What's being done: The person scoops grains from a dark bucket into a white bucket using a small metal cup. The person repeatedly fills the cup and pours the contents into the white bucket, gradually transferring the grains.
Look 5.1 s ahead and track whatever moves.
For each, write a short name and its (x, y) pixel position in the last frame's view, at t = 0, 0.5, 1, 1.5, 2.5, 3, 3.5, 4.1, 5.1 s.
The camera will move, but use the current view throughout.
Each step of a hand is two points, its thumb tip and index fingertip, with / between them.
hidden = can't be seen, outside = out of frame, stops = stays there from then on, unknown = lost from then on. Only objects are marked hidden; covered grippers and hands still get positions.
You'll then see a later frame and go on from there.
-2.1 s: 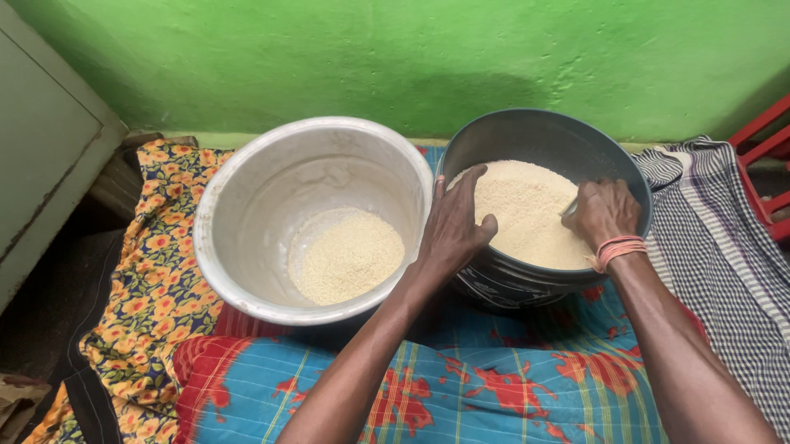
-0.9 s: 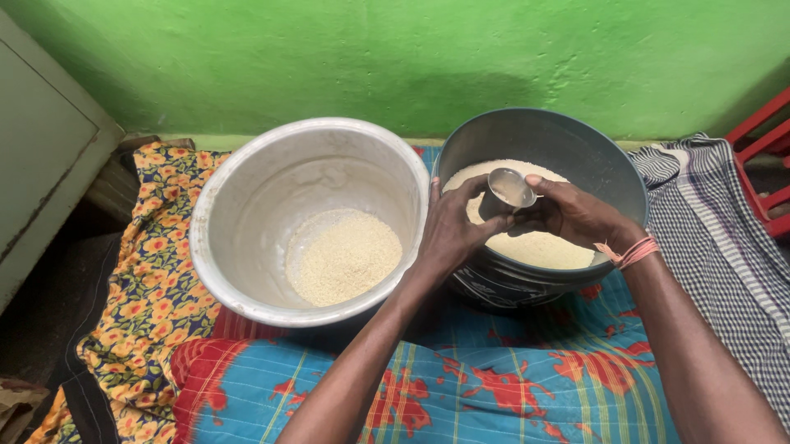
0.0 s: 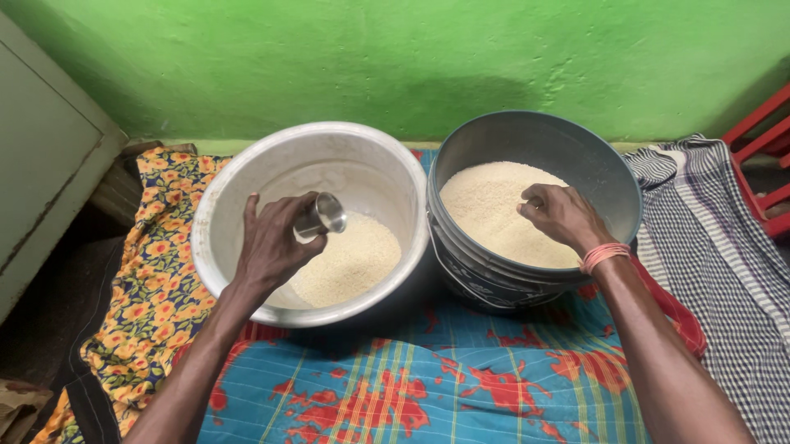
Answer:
small metal cup: (321, 215) (305, 223) (287, 207) (316, 192) (531, 187) (526, 171) (468, 198) (498, 207) (384, 188)
left hand: (322, 241)/(314, 198) (298, 243)/(305, 202) (273, 224)/(289, 184) (319, 218)/(309, 166) (468, 216)/(442, 171) (459, 206)/(443, 175) (458, 209)/(444, 176) (459, 212)/(446, 175) (393, 215)/(379, 164)
right hand: (519, 208)/(527, 198) (520, 208)/(527, 200) (519, 209)/(528, 200) (514, 199)/(518, 190) (525, 190)/(553, 176) (510, 176)/(540, 169) (466, 205)/(479, 187) (516, 192)/(502, 205) (511, 202)/(522, 190)

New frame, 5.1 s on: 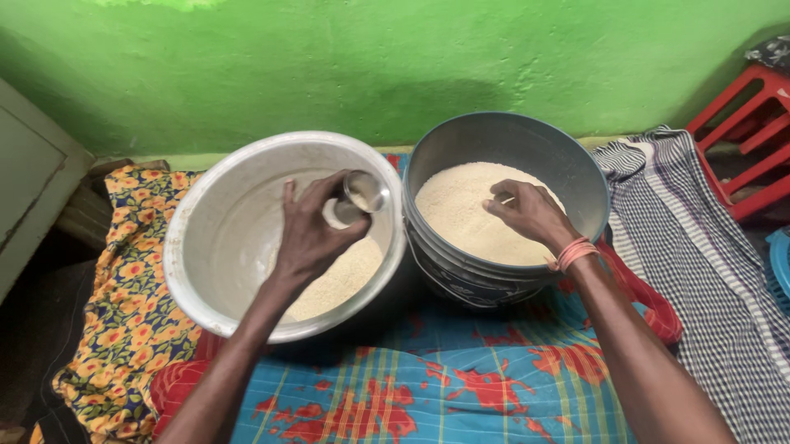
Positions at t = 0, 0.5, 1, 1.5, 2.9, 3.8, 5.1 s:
small metal cup: (357, 197) (291, 220) (273, 209) (363, 187) (531, 218) (489, 211) (352, 194)
left hand: (367, 224)/(351, 174) (289, 242)/(292, 198) (268, 229)/(279, 187) (373, 214)/(347, 162) (443, 222)/(431, 184) (439, 225)/(432, 185) (367, 221)/(344, 172)
right hand: (485, 205)/(496, 192) (484, 205)/(496, 192) (486, 206)/(497, 193) (483, 180)/(479, 173) (523, 225)/(537, 206) (493, 206)/(509, 194) (472, 213)/(484, 201)

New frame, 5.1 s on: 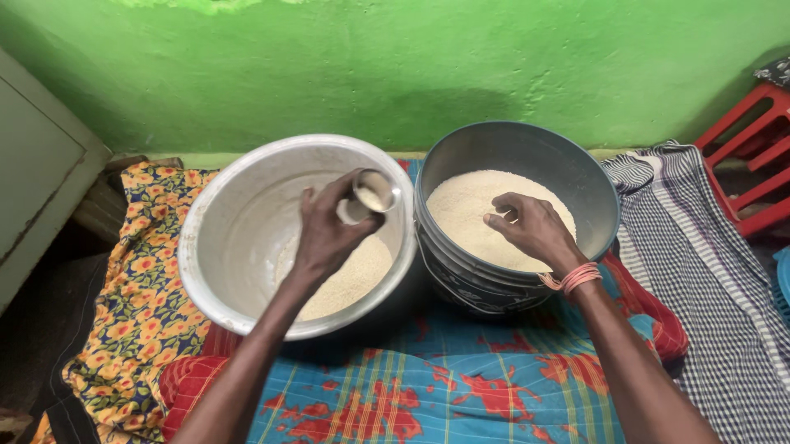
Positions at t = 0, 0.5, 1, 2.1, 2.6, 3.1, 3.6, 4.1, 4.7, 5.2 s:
small metal cup: (369, 195) (311, 215) (298, 216) (285, 200) (394, 197) (466, 203) (505, 216) (492, 222) (465, 235) (470, 196)
left hand: (383, 223)/(361, 174) (311, 241)/(304, 196) (291, 236)/(294, 194) (262, 213)/(287, 179) (401, 226)/(382, 178) (474, 230)/(453, 180) (458, 228)/(447, 182) (463, 228)/(450, 184) (458, 229)/(450, 184) (468, 228)/(437, 176)
right hand: (486, 219)/(498, 207) (489, 216)/(500, 206) (489, 217)/(500, 208) (490, 217)/(499, 209) (488, 200)/(479, 195) (496, 197)/(476, 197) (500, 219)/(521, 213) (488, 231)/(504, 222) (476, 224)/(480, 234) (494, 178)/(469, 183)

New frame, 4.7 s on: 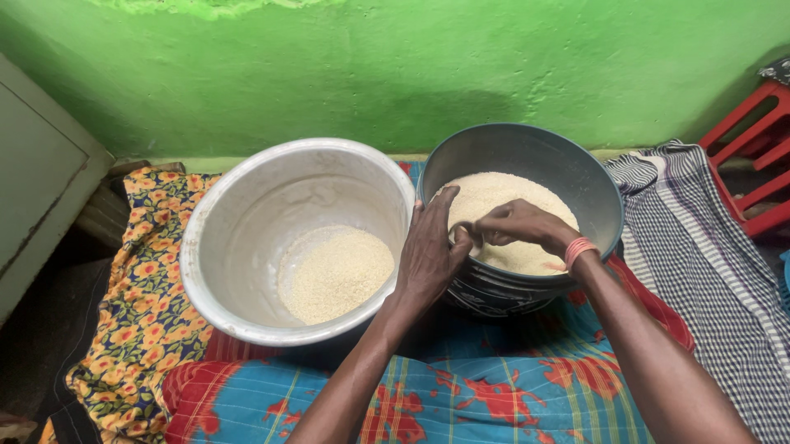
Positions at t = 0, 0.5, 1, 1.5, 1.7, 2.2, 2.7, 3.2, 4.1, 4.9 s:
small metal cup: (467, 238) (471, 199) (433, 194) (314, 202) (301, 208) (289, 212) (280, 209) (286, 209) (464, 196) (529, 176)
left hand: (459, 233)/(451, 188) (470, 231)/(437, 179) (453, 222)/(423, 181) (327, 226)/(303, 181) (304, 232)/(291, 187) (287, 237)/(285, 192) (278, 231)/(279, 187) (261, 222)/(288, 189) (470, 222)/(448, 177) (448, 227)/(427, 180)
right hand: (478, 227)/(482, 237) (495, 181)/(470, 186) (482, 213)/(493, 213) (484, 222)/(492, 211) (483, 222)/(491, 211) (481, 223)/(492, 212) (481, 224)/(493, 214) (482, 222)/(492, 212) (497, 171)/(467, 193) (512, 178)/(544, 175)

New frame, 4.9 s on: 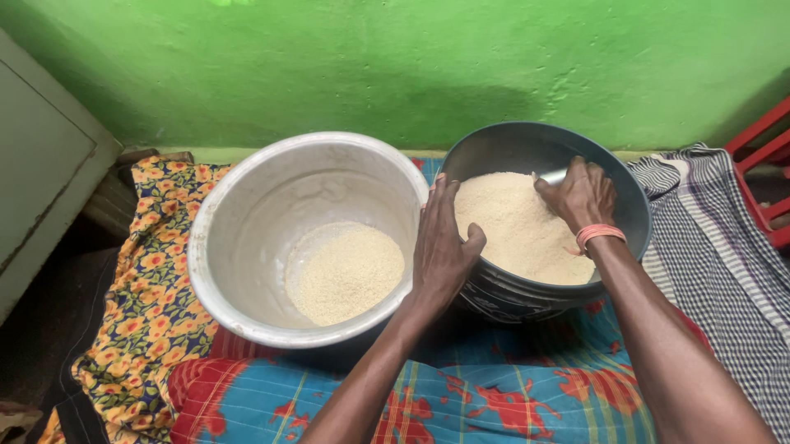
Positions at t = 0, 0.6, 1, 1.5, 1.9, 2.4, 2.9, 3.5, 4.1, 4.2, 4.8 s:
small metal cup: (554, 179) (495, 204) (478, 219) (491, 208) (452, 197) (343, 213) (317, 222) (334, 203) (481, 203) (482, 205) (556, 187)
left hand: (471, 231)/(451, 182) (474, 231)/(453, 181) (464, 230)/(453, 183) (502, 240)/(472, 189) (464, 226)/(441, 179) (343, 239)/(333, 192) (303, 242)/(319, 203) (325, 224)/(334, 186) (489, 232)/(462, 182) (491, 233)/(466, 185) (468, 235)/(456, 180)
right hand: (536, 181)/(570, 179) (485, 211)/(510, 193) (492, 201)/(488, 219) (518, 190)/(489, 196) (511, 220)/(525, 209) (516, 221)/(526, 211) (516, 221)/(527, 211) (518, 211)/(526, 206) (520, 190)/(488, 196) (515, 191)/(489, 198) (542, 189)/(570, 187)

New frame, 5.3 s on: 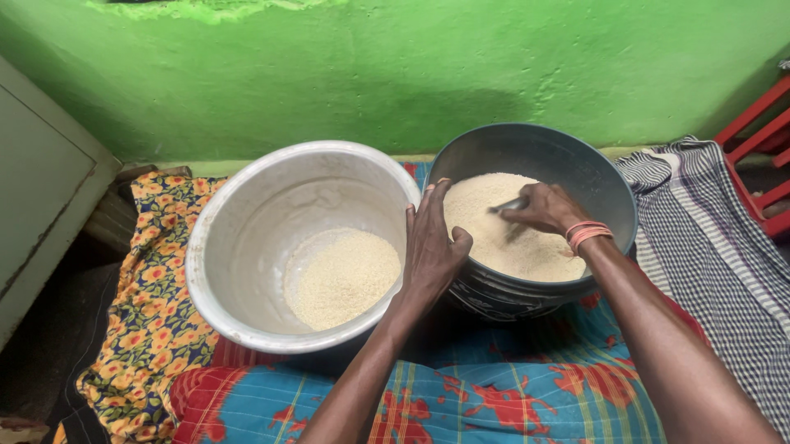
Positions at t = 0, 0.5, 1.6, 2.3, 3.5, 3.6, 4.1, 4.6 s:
small metal cup: (510, 207) (474, 239) (439, 190) (319, 224) (289, 215) (301, 210) (441, 199) (466, 202)
left hand: (455, 236)/(443, 183) (451, 236)/(443, 186) (454, 218)/(427, 176) (319, 248)/(310, 207) (267, 229)/(287, 196) (287, 229)/(297, 190) (453, 224)/(424, 178) (472, 231)/(447, 188)
right hand: (503, 217)/(523, 216) (483, 226)/(487, 243) (489, 211)/(501, 209) (502, 207)/(508, 199) (501, 207)/(508, 199) (501, 207)/(508, 199) (491, 186)/(477, 193) (489, 188)/(469, 189)

